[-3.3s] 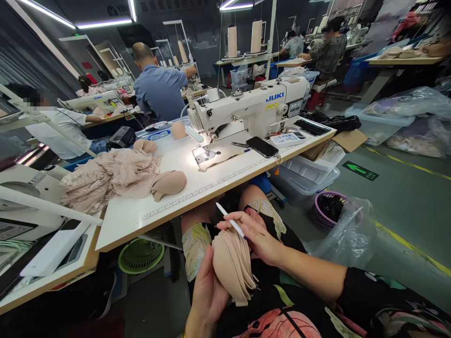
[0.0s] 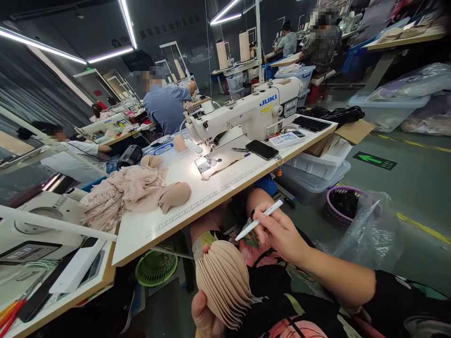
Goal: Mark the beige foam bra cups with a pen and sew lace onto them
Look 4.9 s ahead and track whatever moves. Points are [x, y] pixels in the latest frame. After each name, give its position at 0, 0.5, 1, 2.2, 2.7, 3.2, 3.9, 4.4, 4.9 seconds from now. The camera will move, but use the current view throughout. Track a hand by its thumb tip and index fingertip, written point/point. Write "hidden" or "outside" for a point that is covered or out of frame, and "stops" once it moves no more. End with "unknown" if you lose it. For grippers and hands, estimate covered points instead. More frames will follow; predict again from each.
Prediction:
white marking pen with purple end: [259, 220] [253, 223] [256, 224] [254, 225] [253, 227] [247, 235] [246, 236] stops
left hand: [209, 297]/[205, 250] [200, 291]/[206, 250] [201, 290]/[203, 249] [204, 284]/[211, 241] [206, 289]/[205, 249] [207, 289]/[210, 248] [211, 292]/[214, 245] stops
right hand: [258, 213]/[255, 221] [251, 209]/[255, 221] [254, 212]/[256, 224] [253, 211]/[255, 223] [248, 217]/[251, 228] [243, 225]/[248, 237] [242, 227]/[247, 239] stops

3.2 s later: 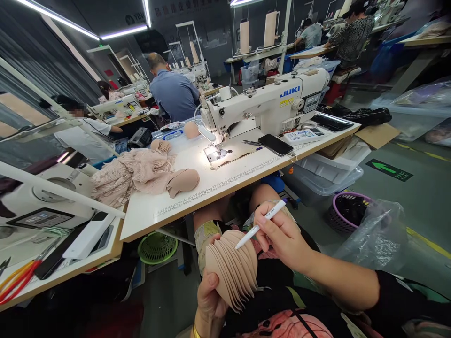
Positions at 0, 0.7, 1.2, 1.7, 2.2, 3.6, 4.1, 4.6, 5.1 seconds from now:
white marking pen with purple end: [260, 224] [258, 225] [257, 228] [257, 226] [253, 232] [258, 218] [235, 230] [246, 226] [260, 213]
stack of beige foam bra cups: [232, 268] [233, 269] [233, 269] [234, 268] [234, 269] [232, 266] [231, 248] [221, 234] [230, 256]
left hand: [213, 271]/[216, 234] [217, 274]/[220, 231] [219, 275]/[220, 232] [219, 274]/[222, 233] [221, 272]/[222, 233] [219, 272]/[219, 233] [228, 252]/[212, 217] [199, 240]/[211, 228] [208, 257]/[216, 247]
right hand: [257, 214]/[259, 227] [256, 216]/[258, 229] [255, 219]/[257, 232] [254, 218]/[256, 231] [249, 224]/[250, 237] [253, 217]/[243, 220] [240, 261]/[227, 238] [224, 254]/[231, 221] [253, 242]/[251, 208]

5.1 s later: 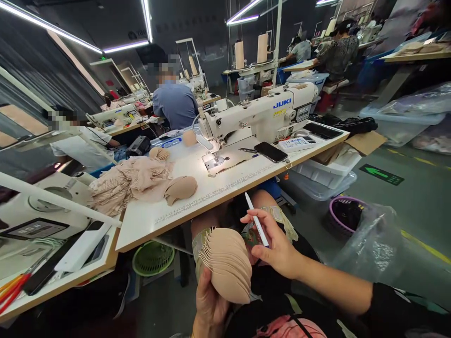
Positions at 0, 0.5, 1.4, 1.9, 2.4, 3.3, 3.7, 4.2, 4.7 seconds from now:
white marking pen with purple end: [256, 220] [259, 217] [259, 221] [259, 230] [258, 235] [257, 242] [257, 244] [256, 245] [255, 248]
stack of beige foam bra cups: [228, 264] [229, 281] [233, 281] [236, 285] stops
left hand: [205, 266]/[214, 255] [215, 289]/[214, 258] [220, 284]/[221, 251] [222, 286]/[224, 254] [222, 284]/[222, 247] [219, 290]/[225, 252] [223, 291]/[225, 250] [226, 287]/[228, 243] [225, 286]/[225, 245]
right hand: [249, 249]/[248, 214] [257, 208]/[253, 220] [254, 211]/[253, 224] [254, 222]/[255, 235] [253, 227]/[253, 241] [253, 238]/[253, 251] [253, 236]/[253, 251] [252, 240]/[252, 254] [250, 245]/[251, 257]

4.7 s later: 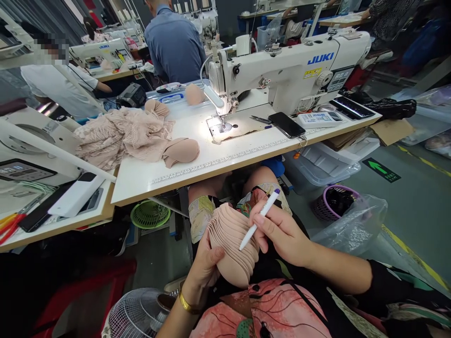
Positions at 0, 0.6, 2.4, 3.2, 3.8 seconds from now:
white marking pen with purple end: [259, 219] [259, 220] [240, 136] [238, 137] [194, 146]
stack of beige foam bra cups: [233, 246] [233, 245] [161, 115] [150, 132] [151, 135]
left hand: [221, 248]/[223, 212] [223, 248]/[223, 212] [157, 90]/[159, 99] [150, 109]/[141, 105] [181, 159]/[175, 140]
right hand: [255, 216]/[252, 226] [255, 217]/[252, 228] [238, 129]/[233, 141] [236, 131]/[234, 142] [190, 157]/[183, 144]

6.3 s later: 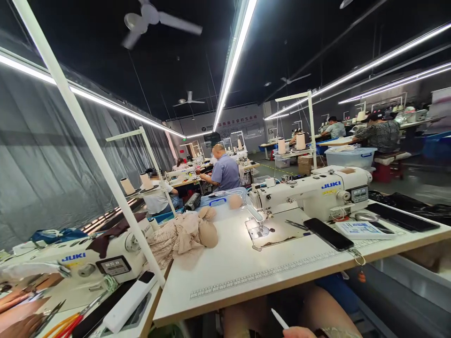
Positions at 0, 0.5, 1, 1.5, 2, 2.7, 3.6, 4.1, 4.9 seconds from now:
white marking pen with purple end: hidden outside outside [301, 336] outside [331, 329] outside outside outside

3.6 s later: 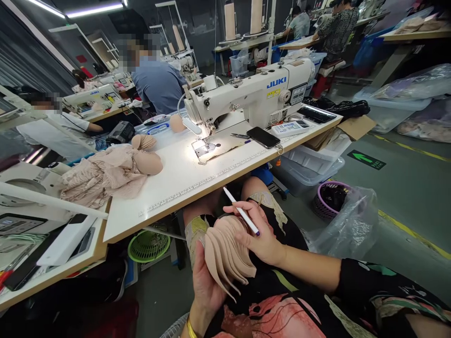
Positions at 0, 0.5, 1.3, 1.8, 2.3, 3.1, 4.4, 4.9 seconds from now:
white marking pen with purple end: [241, 210] [247, 215] [256, 222] [258, 225] [257, 226] [251, 227] [248, 230] [245, 237]
stack of beige foam bra cups: [228, 253] [221, 256] [217, 258] [218, 257] [217, 256] [218, 256] [222, 253] [222, 253]
left hand: [202, 238]/[226, 230] [191, 244]/[219, 229] [183, 254]/[211, 237] [186, 251]/[208, 234] [190, 246]/[215, 231] [194, 246]/[215, 232] [199, 243]/[219, 233] [201, 242]/[222, 233]

